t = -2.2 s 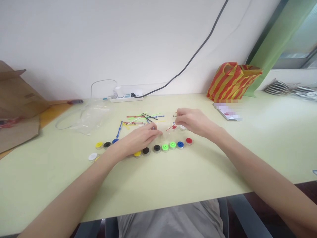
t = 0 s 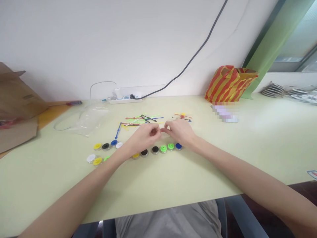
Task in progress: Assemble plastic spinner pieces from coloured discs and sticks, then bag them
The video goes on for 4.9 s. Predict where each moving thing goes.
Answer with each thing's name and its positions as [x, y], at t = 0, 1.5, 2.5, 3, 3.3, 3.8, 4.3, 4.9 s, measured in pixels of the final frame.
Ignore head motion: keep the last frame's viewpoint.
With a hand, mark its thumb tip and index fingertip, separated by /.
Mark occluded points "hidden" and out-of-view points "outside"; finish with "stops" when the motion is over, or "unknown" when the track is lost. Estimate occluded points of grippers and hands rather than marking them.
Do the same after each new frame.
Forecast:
blue spinner: [185, 120] [185, 120] [185, 120] [185, 120] [185, 120] [179, 120] [166, 127] [161, 127]
right hand: [163, 128]/[168, 130] [174, 129]/[176, 136] [166, 134]/[163, 136] [163, 130]/[165, 133] [180, 118]/[180, 122] [185, 117]/[185, 121] [172, 124]/[173, 128] [165, 127]/[169, 127]

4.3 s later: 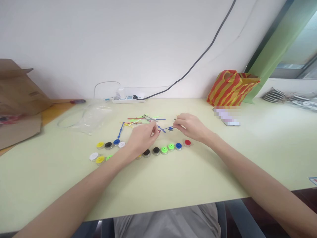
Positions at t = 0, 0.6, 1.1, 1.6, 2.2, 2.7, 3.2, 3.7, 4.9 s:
blue spinner: [170, 128] [165, 128] [163, 130] [164, 129] hidden hidden hidden hidden hidden
black spinner: [183, 120] [183, 120] [183, 120] [183, 120] [183, 121] [180, 114] [170, 126] [168, 132] hidden
red spinner: [185, 119] [185, 119] [185, 119] [185, 119] [185, 119] [185, 119] [185, 119] [185, 119] [174, 113]
left hand: [156, 130]/[154, 134] [159, 131]/[160, 134] [159, 130]/[163, 128] [162, 130]/[166, 126] [157, 128]/[159, 130] [157, 129]/[158, 131] [157, 128]/[157, 131] [164, 132]/[164, 137] [154, 126]/[154, 130]
right hand: [174, 125]/[175, 129] [168, 128]/[171, 129] [171, 134]/[166, 133] [170, 129]/[172, 130] [185, 121]/[184, 123] [189, 115]/[186, 120] [175, 126]/[179, 130] [166, 133]/[175, 140] [187, 114]/[184, 117]

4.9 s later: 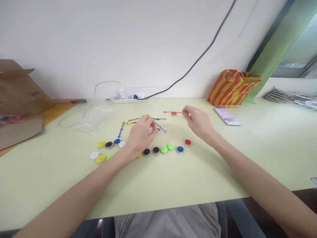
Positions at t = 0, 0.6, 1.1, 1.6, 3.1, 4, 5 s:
small clear plastic bag: [156, 130] [159, 132] [160, 132] [160, 132] [161, 132] [165, 127] [167, 122]
red spinner: [174, 113] [162, 127] [161, 130] [159, 130] hidden hidden hidden
yellow spinner: [185, 116] [185, 116] [185, 116] [184, 118] [165, 129] [170, 123] [168, 118]
left hand: [154, 126]/[154, 129] [159, 129]/[159, 133] [160, 130]/[160, 133] [160, 131]/[160, 133] [163, 130]/[162, 133] [155, 126]/[158, 120] [156, 124]/[156, 115]
right hand: [187, 113]/[184, 117] [172, 126]/[172, 129] [168, 127]/[168, 131] [192, 118]/[190, 120] [168, 129]/[176, 129] [180, 119]/[178, 119] [180, 107]/[180, 103]

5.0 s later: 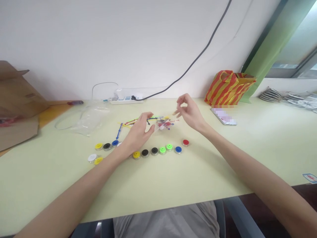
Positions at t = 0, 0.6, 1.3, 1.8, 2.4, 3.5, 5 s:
small clear plastic bag: [165, 122] [156, 113] [158, 118] [156, 129] [158, 143] [162, 142] [190, 115]
yellow spinner: [166, 119] [148, 118] [150, 121] [146, 131] [153, 144] [156, 146] hidden
left hand: [155, 125]/[154, 115] [159, 125]/[155, 116] [163, 126]/[162, 120] [154, 114]/[162, 117] [157, 117]/[167, 122] [163, 121]/[168, 120] [146, 113]/[146, 110]
right hand: [178, 108]/[178, 104] [147, 86]/[140, 76] [158, 95]/[160, 97] [156, 101]/[154, 104] [172, 127]/[159, 126] [168, 122]/[169, 116] [207, 111]/[208, 109]

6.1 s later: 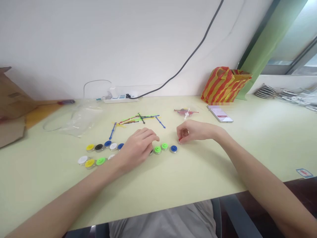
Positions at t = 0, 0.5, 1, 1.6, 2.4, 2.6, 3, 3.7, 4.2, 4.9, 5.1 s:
red disc: [180, 139] [175, 133] [154, 123] [108, 112] [108, 112] [108, 110] [134, 123] [148, 133] stops
red stick: hidden hidden hidden hidden [125, 117] [123, 104] [141, 121] [148, 123] [144, 128] stops
left hand: [151, 142]/[159, 143] [150, 138]/[158, 134] [149, 125]/[153, 118] [111, 108]/[110, 109] [112, 108]/[112, 108] [108, 106]/[111, 107] [137, 120]/[137, 118] [154, 135]/[152, 132] [154, 134]/[151, 131] [150, 133]/[148, 132] [150, 133]/[149, 131]
right hand: [182, 145]/[183, 142] [178, 135]/[177, 136] [157, 121]/[156, 123] [133, 117]/[130, 118] [132, 118]/[131, 119] [128, 106]/[128, 107] [148, 119]/[151, 120] [158, 125]/[152, 124] [155, 130]/[151, 132] [158, 134]/[147, 135] [157, 133]/[148, 134]

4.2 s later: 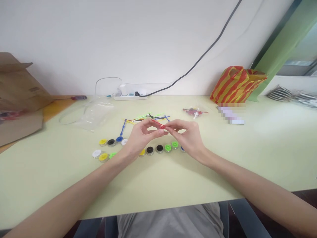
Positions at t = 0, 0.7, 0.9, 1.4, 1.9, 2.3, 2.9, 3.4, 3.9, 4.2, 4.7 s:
red disc: [163, 129] [163, 130] [164, 130] [169, 119] [187, 122] [187, 123] hidden hidden hidden hidden hidden
red stick: [160, 124] [159, 123] [161, 123] [168, 117] [185, 122] [188, 118] [188, 118] [188, 118] hidden hidden hidden
blue disc: [182, 149] [182, 149] [182, 149] [182, 149] [182, 149] [184, 147] [177, 133] [165, 125] [153, 123] [150, 119] [154, 123]
left hand: [166, 131]/[163, 128] [163, 130]/[160, 129] [163, 129]/[161, 128] [163, 127]/[162, 123] [143, 123]/[149, 125] [147, 126]/[152, 130] [152, 129]/[158, 133] [166, 130]/[166, 122] [157, 122]/[156, 119] [152, 119]/[152, 121] [160, 126]/[157, 125]
right hand: [167, 128]/[163, 130] [170, 131]/[160, 132] [170, 130]/[161, 131] [172, 121]/[170, 121] [189, 122]/[187, 124] [187, 151]/[189, 147] [180, 135]/[177, 132] [165, 129]/[162, 126] [177, 124]/[169, 121] [173, 128]/[170, 130] [172, 125]/[171, 127]

